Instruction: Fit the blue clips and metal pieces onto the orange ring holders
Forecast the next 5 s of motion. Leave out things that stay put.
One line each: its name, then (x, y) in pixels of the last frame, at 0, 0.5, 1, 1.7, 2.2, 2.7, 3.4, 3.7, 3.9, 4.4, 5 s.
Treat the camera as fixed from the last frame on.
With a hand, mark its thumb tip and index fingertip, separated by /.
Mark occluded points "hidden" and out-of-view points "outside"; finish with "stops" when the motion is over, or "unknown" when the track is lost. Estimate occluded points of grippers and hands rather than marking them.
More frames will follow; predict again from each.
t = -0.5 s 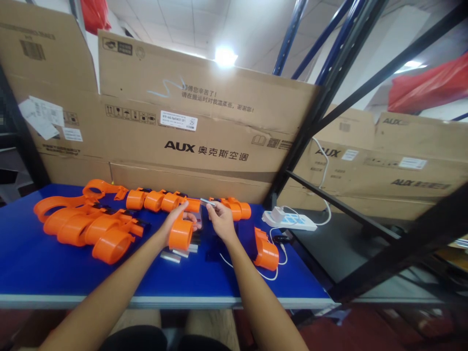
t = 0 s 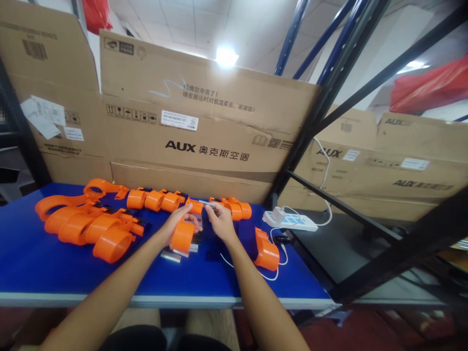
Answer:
orange ring holder: (184, 232) (184, 226) (188, 231) (171, 215) (174, 219) (179, 222) (191, 237) (180, 227) stops
silver metal piece: (205, 203) (201, 196) (196, 198) (173, 188) (175, 190) (183, 193) (198, 204) (188, 196) stops
black plastic strip: hidden hidden hidden hidden (192, 241) (196, 224) (201, 207) (190, 200) stops
small blue clip: hidden hidden hidden hidden hidden hidden hidden hidden hidden (212, 255) (208, 235)
left hand: (192, 204)/(194, 216) (187, 199)/(189, 208) (193, 203)/(194, 210) (168, 192)/(177, 199) (171, 193)/(179, 202) (179, 196)/(185, 209) (197, 209)/(197, 212) (184, 200)/(190, 212) (181, 199)/(187, 210) (181, 198)/(188, 210) (184, 200)/(188, 212)
right hand: (207, 205)/(205, 208) (211, 203)/(208, 196) (205, 208)/(202, 200) (194, 232)/(197, 232) (188, 248)/(190, 239) (201, 221)/(201, 219) (202, 212)/(201, 201) (210, 212)/(206, 209) (207, 221)/(204, 222) (206, 220)/(201, 224) (212, 238)/(206, 234)

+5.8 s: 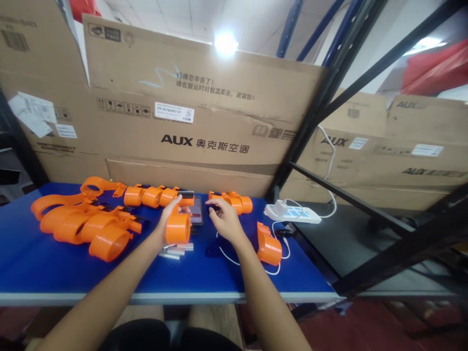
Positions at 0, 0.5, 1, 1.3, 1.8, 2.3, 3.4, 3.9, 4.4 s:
orange ring holder: (178, 223) (180, 227) (181, 226) (181, 228) (188, 231) (188, 231) (188, 233) (189, 232) (192, 240)
silver metal piece: (186, 192) (189, 193) (190, 194) (191, 195) (195, 197) (192, 196) (188, 197) (187, 198) hidden
black plastic strip: (187, 196) (190, 197) (191, 198) (192, 199) (196, 202) (193, 201) (189, 201) (188, 202) hidden
small blue clip: (214, 207) (210, 206) (214, 202) (212, 203) (208, 201) (206, 203) (197, 204) (196, 205) (200, 202)
left hand: (182, 196)/(187, 207) (184, 198)/(190, 211) (185, 198)/(190, 210) (186, 200)/(191, 212) (191, 200)/(201, 205) (191, 203)/(192, 202) (194, 206)/(190, 201) (194, 206)/(191, 201) (200, 212)/(199, 199)
right hand: (211, 210)/(205, 205) (208, 207)/(204, 207) (212, 201)/(214, 194) (211, 204)/(212, 196) (207, 203)/(210, 196) (208, 203)/(210, 202) (202, 211)/(197, 200) (200, 212)/(196, 201) (208, 202)/(203, 195)

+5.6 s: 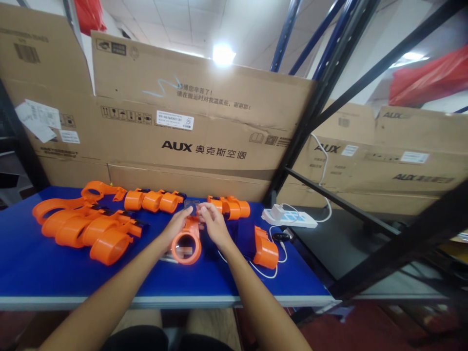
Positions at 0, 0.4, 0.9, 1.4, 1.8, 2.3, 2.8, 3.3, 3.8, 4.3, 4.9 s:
orange ring holder: (187, 241) (187, 237) (187, 235) (187, 235) (202, 242) (192, 228) (196, 226) (200, 224) (201, 223) (185, 205) (182, 205)
large blue clip: hidden (247, 237) (247, 237) (245, 226) (231, 231) (191, 202) (193, 203) (195, 206) (197, 207) (200, 212) (198, 212)
left hand: (194, 206)/(200, 206) (189, 201)/(195, 203) (189, 202)/(194, 204) (189, 201)/(196, 204) (197, 213)/(199, 203) (184, 198)/(191, 198) (186, 204)/(184, 195) (186, 204)/(185, 196) (187, 204)/(185, 196) (190, 210)/(184, 193) (190, 208)/(181, 196)
right hand: (203, 207)/(200, 207) (208, 208)/(206, 214) (251, 222)/(259, 225) (252, 208)/(255, 211) (219, 197)/(221, 201) (197, 209)/(194, 201) (203, 211)/(201, 205) (203, 211)/(202, 207) (202, 212)/(202, 205) (196, 223)/(200, 203) (196, 223)/(199, 202)

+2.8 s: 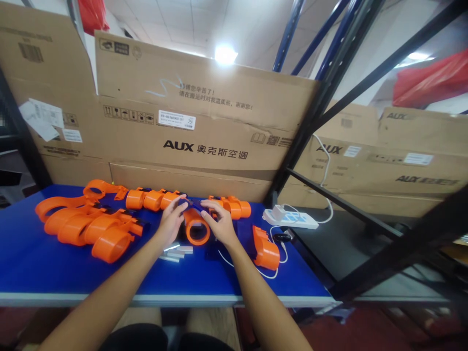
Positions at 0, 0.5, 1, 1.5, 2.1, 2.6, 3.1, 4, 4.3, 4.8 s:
orange ring holder: (197, 226) (200, 224) (202, 223) (186, 205) (183, 206) (200, 224) (191, 217) (197, 205) (207, 201) (194, 210)
silver metal piece: hidden hidden hidden hidden hidden (193, 188) (171, 194) (188, 182) hidden hidden
black plastic strip: hidden hidden hidden hidden hidden (194, 193) (173, 197) hidden hidden hidden
large blue clip: (195, 203) (196, 206) (198, 208) (201, 212) (199, 212) (200, 202) (182, 201) (191, 189) (200, 184) (179, 198)
left hand: (187, 204)/(185, 195) (187, 204)/(186, 196) (188, 204)/(186, 196) (191, 210)/(185, 193) (191, 208)/(182, 196) (197, 214)/(195, 199) (181, 199)/(182, 196) (193, 209)/(184, 192) (190, 206)/(191, 200) (213, 249)/(216, 246)
right hand: (204, 211)/(202, 206) (204, 212)/(203, 207) (203, 212)/(203, 205) (197, 223)/(201, 203) (197, 223)/(200, 202) (210, 205)/(203, 218) (192, 229)/(194, 204) (201, 212)/(197, 217) (220, 200)/(209, 207) (212, 200)/(206, 215)

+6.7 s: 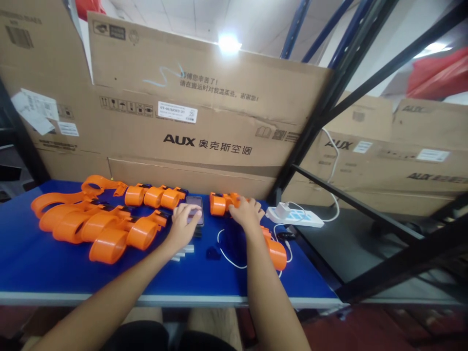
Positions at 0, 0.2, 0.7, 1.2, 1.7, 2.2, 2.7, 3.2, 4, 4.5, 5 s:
orange ring holder: (233, 203) (233, 201) (232, 200) (236, 184) (201, 210) (179, 218) (180, 219) (181, 219) (189, 226) stops
silver metal piece: hidden hidden hidden hidden (186, 247) (186, 247) (187, 242) (209, 206) (217, 199) (214, 194) (213, 197)
left hand: (198, 213)/(200, 209) (195, 210)/(197, 207) (194, 208)/(197, 206) (195, 208)/(197, 205) (194, 203)/(198, 199) (172, 193)/(181, 206) (173, 193)/(182, 208) (176, 195)/(183, 209) (186, 200)/(189, 210) stops
right hand: (233, 203)/(239, 198) (232, 203)/(238, 198) (233, 201)/(236, 195) (244, 188)/(249, 183) (212, 210)/(212, 202) (192, 234)/(194, 233) (192, 242)/(194, 239) (208, 209)/(205, 202) (212, 200)/(214, 203) (218, 198)/(218, 197) (216, 199)/(215, 200)

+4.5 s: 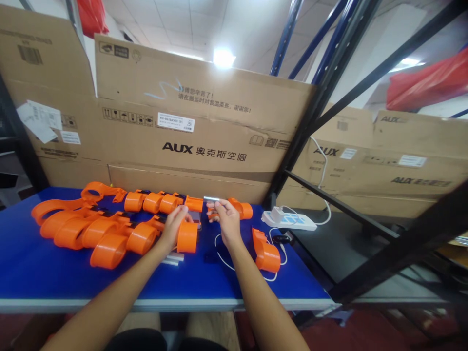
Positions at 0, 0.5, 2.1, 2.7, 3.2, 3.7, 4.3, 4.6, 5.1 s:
orange ring holder: (188, 231) (187, 232) (187, 234) (177, 224) (171, 225) (185, 232) (191, 237) (188, 233) (180, 224)
silver metal piece: (211, 199) (211, 202) (197, 199) (183, 191) (180, 190) (191, 198) (198, 203) (195, 199) (187, 195)
black plastic strip: hidden hidden hidden (195, 235) (193, 236) (209, 212) (200, 208) (196, 204) (188, 198)
left hand: (187, 206)/(189, 217) (187, 206)/(188, 218) (186, 206)/(186, 221) (172, 200)/(175, 212) (166, 199)/(173, 216) (184, 205)/(183, 219) (193, 210)/(192, 222) (187, 206)/(187, 220) (178, 199)/(184, 211)
right hand: (215, 202)/(216, 202) (213, 204)/(212, 205) (217, 208)/(217, 196) (236, 201)/(234, 199) (192, 241)/(190, 238) (204, 213)/(205, 205) (206, 215)/(204, 201) (226, 206)/(230, 195) (243, 203)/(235, 201)

